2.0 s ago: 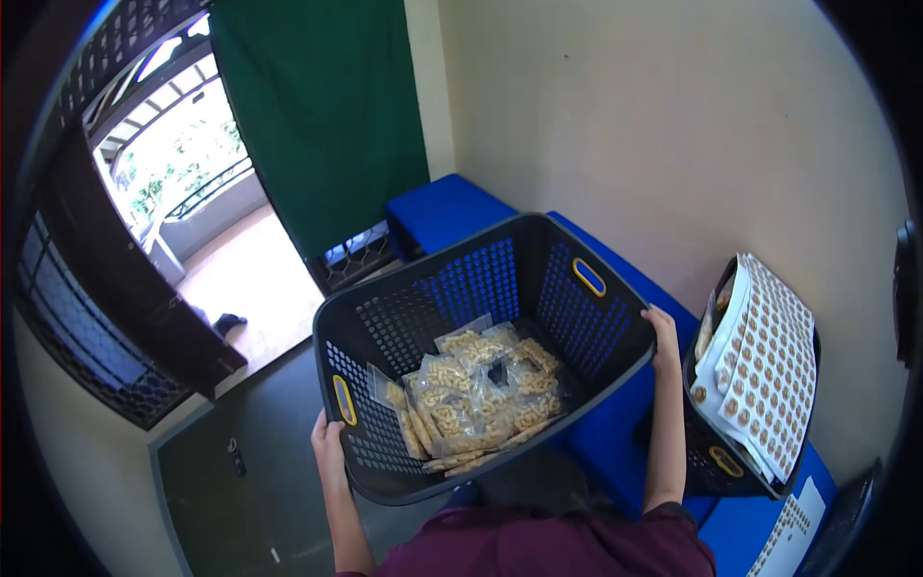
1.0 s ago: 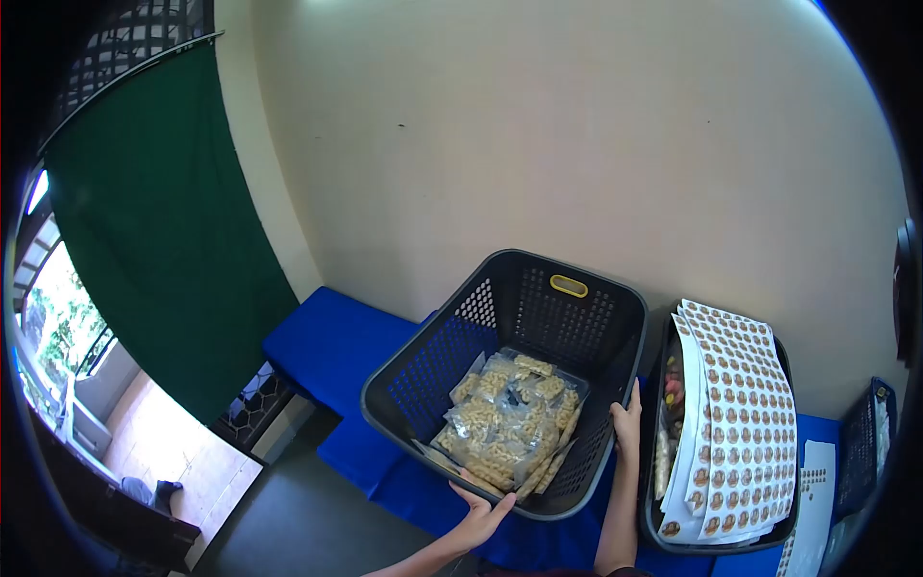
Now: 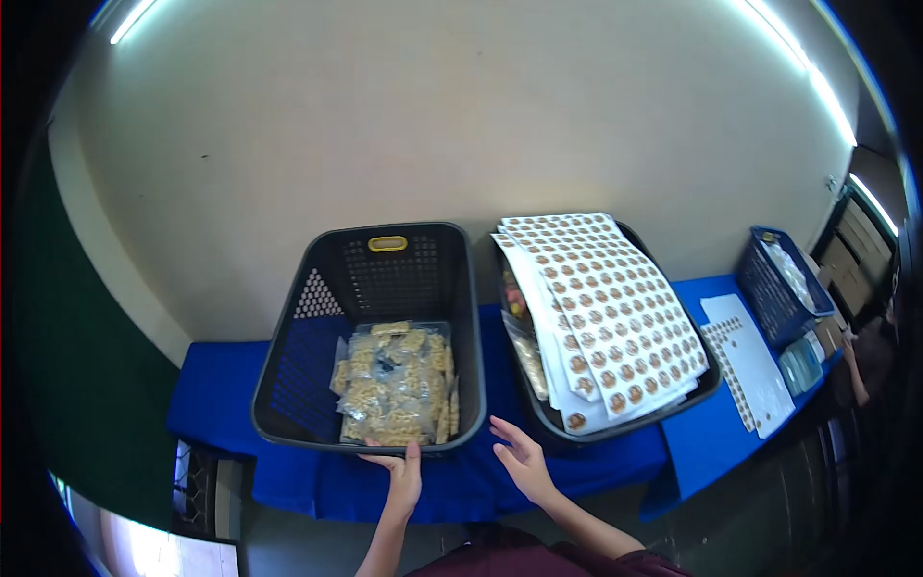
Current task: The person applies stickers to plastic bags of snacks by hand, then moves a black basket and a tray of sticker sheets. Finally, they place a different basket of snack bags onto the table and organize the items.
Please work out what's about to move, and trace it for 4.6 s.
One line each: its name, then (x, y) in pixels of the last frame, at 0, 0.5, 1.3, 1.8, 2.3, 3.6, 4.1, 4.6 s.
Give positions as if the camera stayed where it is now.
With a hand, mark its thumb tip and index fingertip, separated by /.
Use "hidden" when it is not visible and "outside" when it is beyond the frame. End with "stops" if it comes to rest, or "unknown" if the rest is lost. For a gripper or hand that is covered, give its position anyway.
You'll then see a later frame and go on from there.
black basket with a few pale snack bags: (378, 343) (330, 309) stops
black basket full of assorted snack bags: (606, 339) (606, 339) (606, 339) (579, 330) (578, 343) (598, 355) (599, 361) (605, 350)
stack of full sticker sheets: (609, 317) (609, 317) (609, 317) (584, 319) (584, 325) (604, 330) (604, 341) (610, 331)
mostly empty white sticker sheets: (531, 317) (531, 317) (531, 317) (486, 336) (497, 344) (516, 353) stops
left hand: (406, 443)/(359, 446) (508, 485)/(500, 466) (526, 256)/(512, 254) (482, 235)/(484, 250) (491, 255)/(480, 259) (504, 259)/(493, 265) unknown
right hand: (498, 447)/(496, 420) (705, 429)/(701, 413) (703, 259)/(698, 258) (639, 227)/(645, 235) (633, 246)/(639, 247) (645, 251)/(654, 253) stops

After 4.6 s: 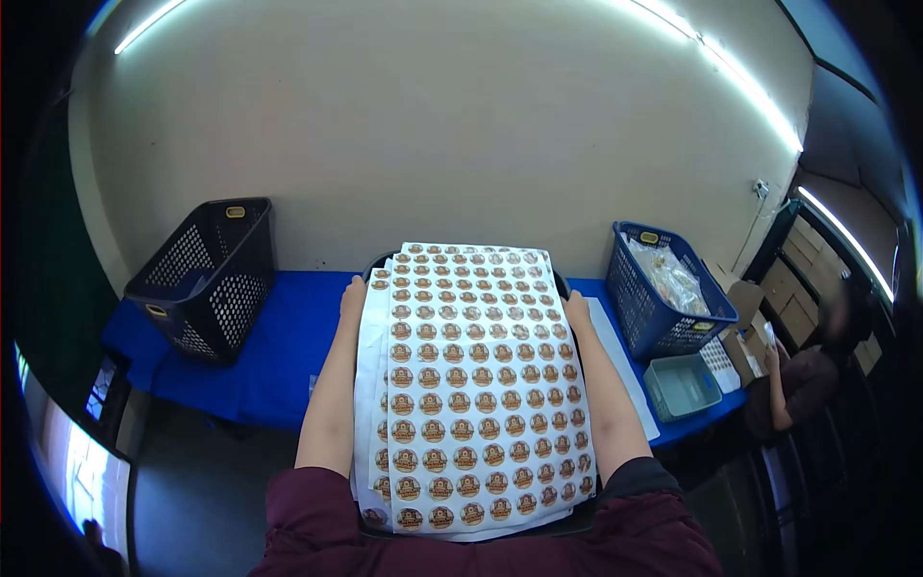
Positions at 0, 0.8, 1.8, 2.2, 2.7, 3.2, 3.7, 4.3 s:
black basket full of assorted snack bags: (476, 397) (478, 399) (464, 404) (451, 362) (456, 304) (457, 293) (384, 259) (384, 259)
stack of full sticker sheets: (483, 382) (486, 383) (463, 386) (455, 352) (459, 258) (462, 255) (468, 252) (514, 263)
mostly empty white sticker sheets: (368, 389) (376, 383) (360, 382) (363, 355) hidden hidden hidden (398, 256)
left hand: (373, 284)/(361, 287) (252, 337)/(258, 324) (338, 494)/(341, 487) (342, 426)/(344, 418) (361, 305)/(365, 296) (363, 303)/(359, 288) (405, 271)/(381, 265) (399, 274)/(383, 272)
right hand: (556, 297)/(568, 299) (589, 367)/(584, 354) (600, 477)/(606, 455) (575, 430)/(576, 412) (560, 323)/(550, 311) (565, 307)/(564, 298) (525, 297)/(543, 291) (588, 291)/(588, 280)

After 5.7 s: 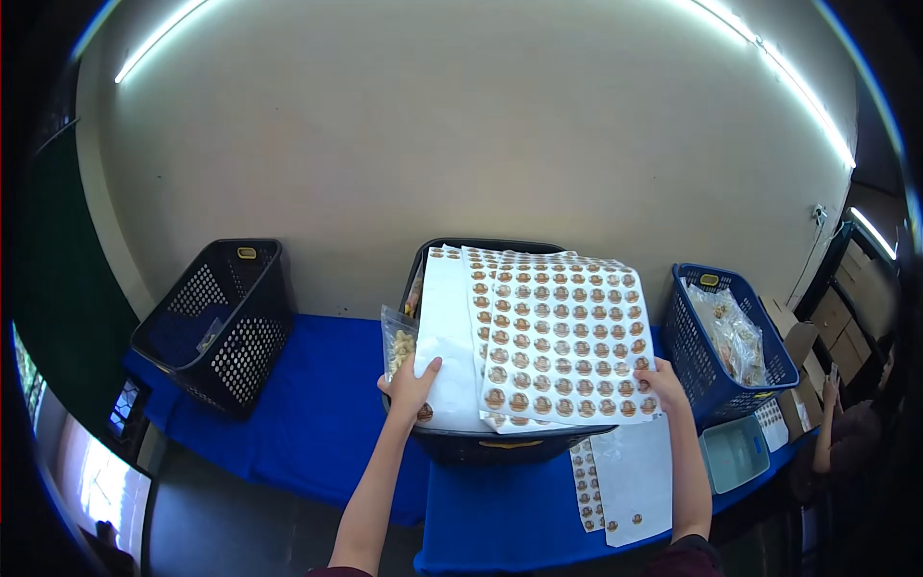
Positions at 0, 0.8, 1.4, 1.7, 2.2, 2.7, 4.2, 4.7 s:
stack of full sticker sheets: (560, 339) (578, 399) (587, 433) (586, 438) (574, 432) (559, 437) (574, 445) (577, 444)
mostly empty white sticker sheets: (450, 339) (432, 302) stops
left hand: (437, 357)/(430, 355) (308, 278)/(303, 279) (498, 460)/(484, 447) (531, 473)/(509, 457) (532, 465)/(520, 464) (521, 452)/(517, 457) (543, 449)/(541, 437) (533, 452)/(525, 453)
right hand: (635, 375)/(633, 364) (641, 448)/(639, 445) (644, 470)/(648, 462) (642, 474)/(652, 461) (625, 451)/(641, 444) (600, 456)/(610, 454) (635, 445)/(637, 440) (622, 443)/(625, 441)

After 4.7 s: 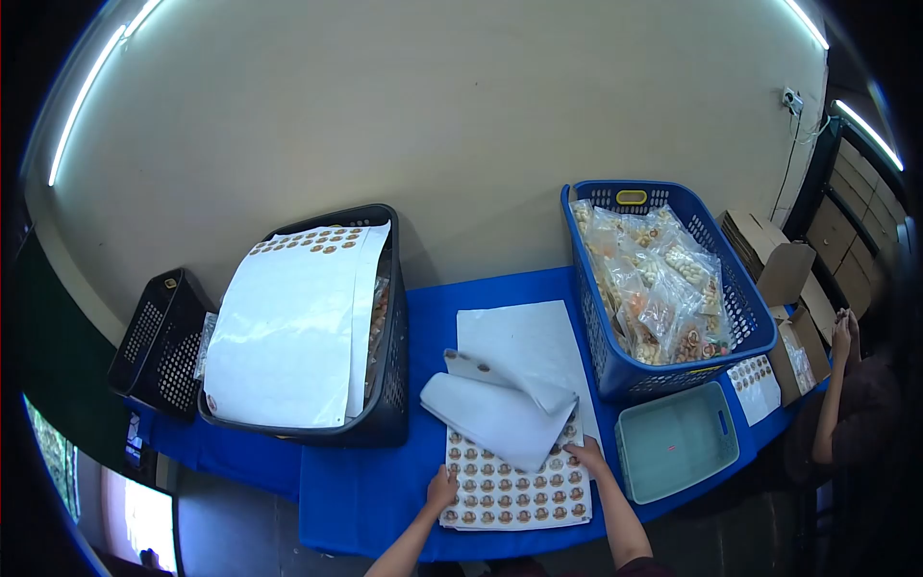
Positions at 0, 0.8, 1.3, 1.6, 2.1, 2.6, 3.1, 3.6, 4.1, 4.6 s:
stack of full sticker sheets: (512, 447) (528, 397) (522, 399) (521, 397) (523, 409) stops
mostly empty white sticker sheets: (291, 326) (291, 326) (291, 326) (291, 326) (291, 326) (303, 326) (279, 331) (255, 295) (298, 329) (216, 367)
left hand: (455, 473)/(448, 474) (468, 434)/(466, 425) (473, 452)/(463, 442) (453, 464)/(443, 446) (225, 461)/(224, 451) (214, 391)/(204, 386) (184, 391)/(189, 374) (185, 424)/(188, 404) (188, 395)/(205, 384) (142, 408)/(142, 390)
right hand: (564, 446)/(570, 439) (578, 409)/(586, 399) (578, 414)/(585, 399) (584, 428)/(596, 410) (519, 438)/(526, 418) (341, 376)/(367, 351) (298, 394)/(313, 368) (228, 371)/(237, 337) (350, 400)/(360, 371) (297, 400)/(308, 376)

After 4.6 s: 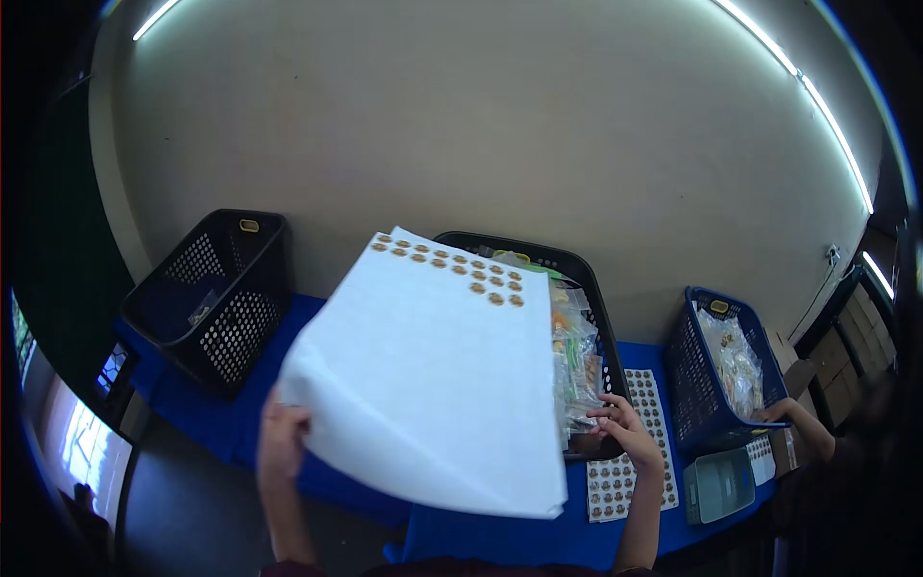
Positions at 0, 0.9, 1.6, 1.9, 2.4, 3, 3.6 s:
mostly empty white sticker sheets: (433, 372) (332, 420) (346, 439) stops
clear bag of pale snacks: hidden (537, 413) (537, 413) (552, 400) (529, 388) (493, 377) (458, 358)
left hand: (303, 411)/(300, 379) (268, 459)/(256, 453) (521, 441)/(521, 412) (564, 424)/(546, 381) (550, 409)/(518, 380) (526, 388)/(500, 377) (483, 385)/(466, 381)
right hand: (602, 421)/(600, 400) (595, 420)/(599, 411) (618, 419)/(618, 418) (605, 454)/(605, 448) (614, 489)/(617, 472) (677, 503)/(680, 494) (671, 504)/(674, 497)

